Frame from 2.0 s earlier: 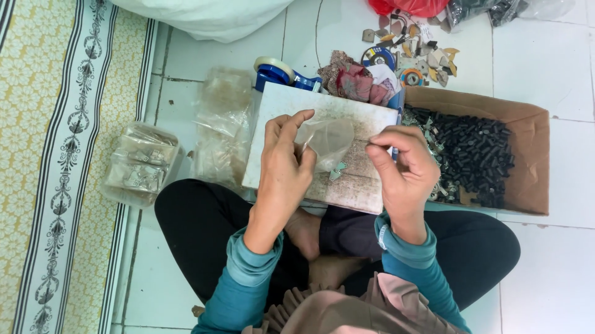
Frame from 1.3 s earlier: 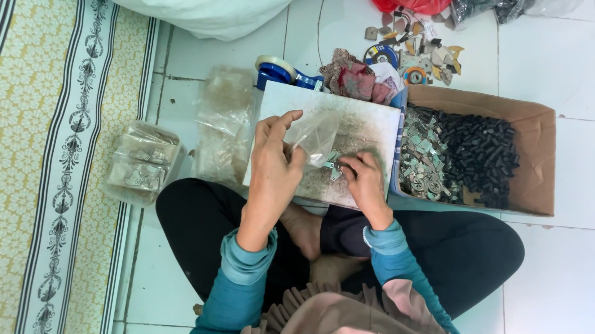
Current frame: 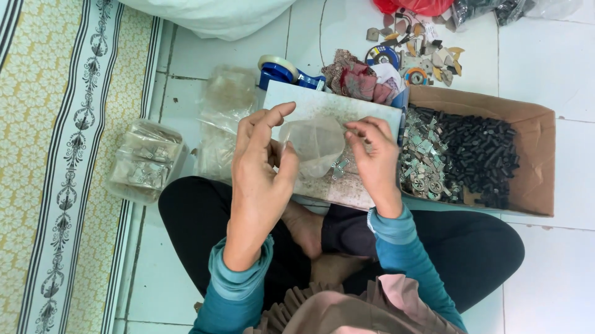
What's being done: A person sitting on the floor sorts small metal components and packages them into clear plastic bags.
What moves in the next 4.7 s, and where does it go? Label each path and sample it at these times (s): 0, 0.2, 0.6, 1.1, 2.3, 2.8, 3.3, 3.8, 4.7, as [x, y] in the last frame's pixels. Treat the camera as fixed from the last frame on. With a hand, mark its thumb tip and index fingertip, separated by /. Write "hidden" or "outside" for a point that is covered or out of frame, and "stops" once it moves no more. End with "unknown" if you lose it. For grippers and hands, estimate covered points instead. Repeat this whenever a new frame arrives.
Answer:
small metal piece: hidden hidden hidden hidden hidden [339, 170] [352, 153] [352, 117] hidden
left hand: [282, 148]/[292, 102] [288, 149]/[294, 114] [294, 139]/[304, 94] [292, 140]/[301, 99] [293, 150]/[297, 106] [288, 142]/[297, 99] [289, 143]/[298, 105] [274, 139]/[283, 94] [288, 140]/[299, 102]
right hand: [351, 133]/[346, 125] [328, 161]/[329, 151] [331, 160]/[332, 157] [365, 141]/[363, 137] [341, 176]/[352, 167] [331, 177]/[347, 171] [350, 155]/[360, 155] [349, 121]/[356, 114] [333, 159]/[347, 156]

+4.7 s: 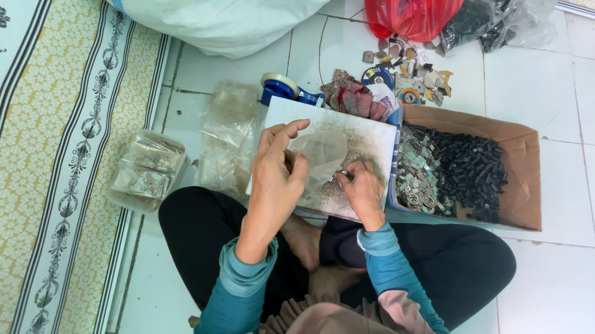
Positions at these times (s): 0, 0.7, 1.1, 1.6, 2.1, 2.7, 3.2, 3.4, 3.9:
small metal piece: [340, 173] [336, 141] hidden hidden hidden hidden hidden hidden hidden
small metal piece: hidden hidden hidden hidden [339, 181] [339, 171] [351, 166] [368, 150] hidden
right hand: [333, 175]/[347, 173] [332, 143]/[346, 139] [347, 154]/[349, 151] [334, 171]/[338, 167] [352, 148]/[356, 142] [337, 183]/[347, 179] [347, 172]/[353, 169] [364, 155]/[373, 155] [346, 158]/[344, 154]

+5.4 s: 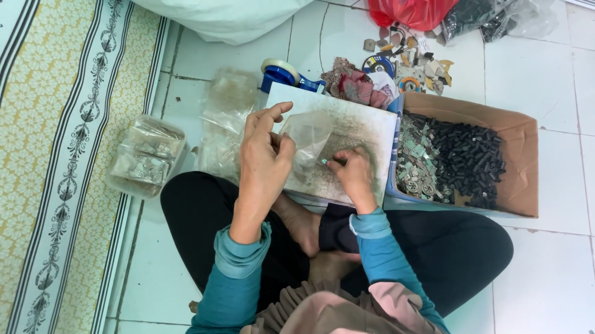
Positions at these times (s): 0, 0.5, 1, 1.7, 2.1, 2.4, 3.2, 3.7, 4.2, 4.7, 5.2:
clear plastic bag: [308, 141] [317, 141] [316, 147] [313, 136] [321, 95] [334, 162] [341, 174] [342, 174] [338, 167] [348, 169] [333, 179]
small metal piece: [324, 161] [327, 162] [355, 135] hidden hidden hidden hidden hidden hidden hidden hidden
left hand: [282, 140]/[289, 105] [292, 134]/[304, 95] [292, 139]/[302, 106] [297, 131]/[307, 103] [306, 114]/[310, 96] [306, 223]/[309, 219] [334, 170]/[339, 154] [328, 179]/[340, 167] [325, 166]/[339, 157] [342, 178]/[351, 169] [334, 189]/[335, 171]
right hand: [329, 163]/[337, 159] [327, 164]/[333, 163] [359, 141]/[364, 136] [325, 147]/[323, 139] [349, 111]/[334, 113] [343, 220]/[340, 220] [347, 160]/[349, 143] [364, 178]/[349, 166] [357, 194]/[349, 166] [357, 178]/[349, 170] [341, 186]/[341, 169]

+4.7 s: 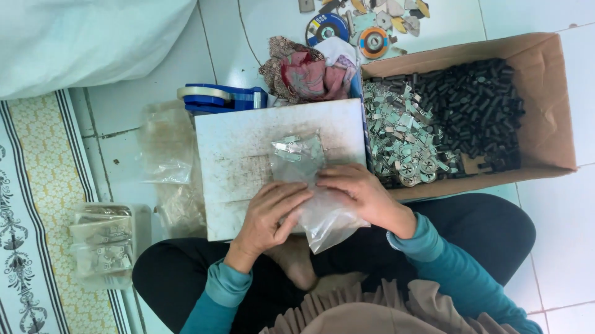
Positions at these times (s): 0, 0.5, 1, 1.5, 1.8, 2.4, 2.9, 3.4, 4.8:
clear plastic bag: [311, 187] [305, 190] [302, 190] [287, 131] [294, 186] [301, 183] [292, 180] [291, 176] [292, 181]
left hand: [302, 208]/[312, 192] [310, 201]/[306, 178] [297, 205]/[302, 189] [243, 133]/[262, 124] [272, 198]/[286, 190] [287, 214]/[293, 203] [290, 203]/[296, 202] [296, 211]/[300, 208] [278, 214]/[264, 191]
right hand: [329, 189]/[317, 182] [317, 194]/[310, 176] [321, 188]/[319, 188] [310, 118]/[300, 128] [321, 179]/[298, 178] [320, 195]/[311, 192] [299, 209]/[301, 181] [301, 196]/[306, 192] [313, 178]/[309, 163]

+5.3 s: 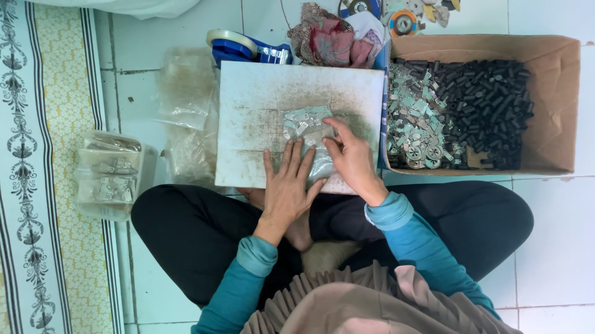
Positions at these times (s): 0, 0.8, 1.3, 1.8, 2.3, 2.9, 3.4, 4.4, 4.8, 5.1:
left hand: [326, 176]/[313, 147] [324, 178]/[315, 144] [325, 178]/[314, 145] [317, 173]/[314, 144] [309, 165]/[302, 162] [299, 155]/[302, 148] [297, 150]/[302, 135] [299, 147]/[305, 142] [306, 163]/[300, 145] [301, 154]/[301, 147]
right hand: [327, 142]/[325, 121] [326, 146]/[321, 139] [317, 164]/[320, 139] [319, 180]/[322, 149] [326, 159]/[333, 156] [325, 151]/[335, 150] [327, 147]/[339, 147] [324, 143]/[334, 133] [322, 154]/[328, 138] [327, 157]/[328, 140]

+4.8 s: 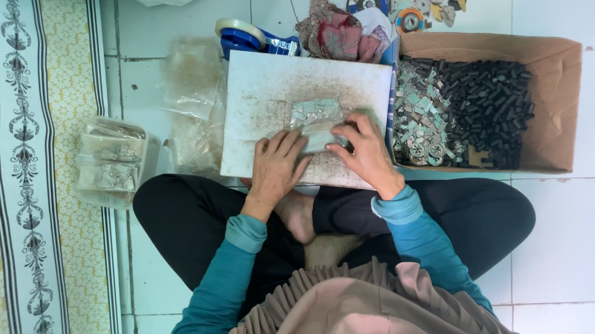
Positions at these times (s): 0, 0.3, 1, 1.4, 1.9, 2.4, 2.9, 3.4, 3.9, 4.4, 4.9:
clear plastic bag: [317, 125] [317, 124] [318, 120] [318, 117] [318, 116] [318, 117] [317, 115] [316, 111] [315, 107] stops
left hand: [310, 155]/[305, 137] [306, 146]/[306, 139] [307, 136]/[301, 134] [297, 129]/[300, 123] [299, 136]/[308, 125] [304, 135]/[300, 125] [303, 132]/[296, 128] [299, 115]/[289, 121] [300, 106]/[286, 117] [298, 103]/[287, 114] [323, 127]/[319, 104]
right hand: [327, 147]/[333, 131] [331, 150]/[333, 133] [336, 130]/[339, 128] [336, 128]/[343, 127] [332, 126]/[336, 120] [331, 138]/[335, 122] [335, 124]/[340, 118] [332, 112]/[345, 120] [333, 103]/[346, 119] stops

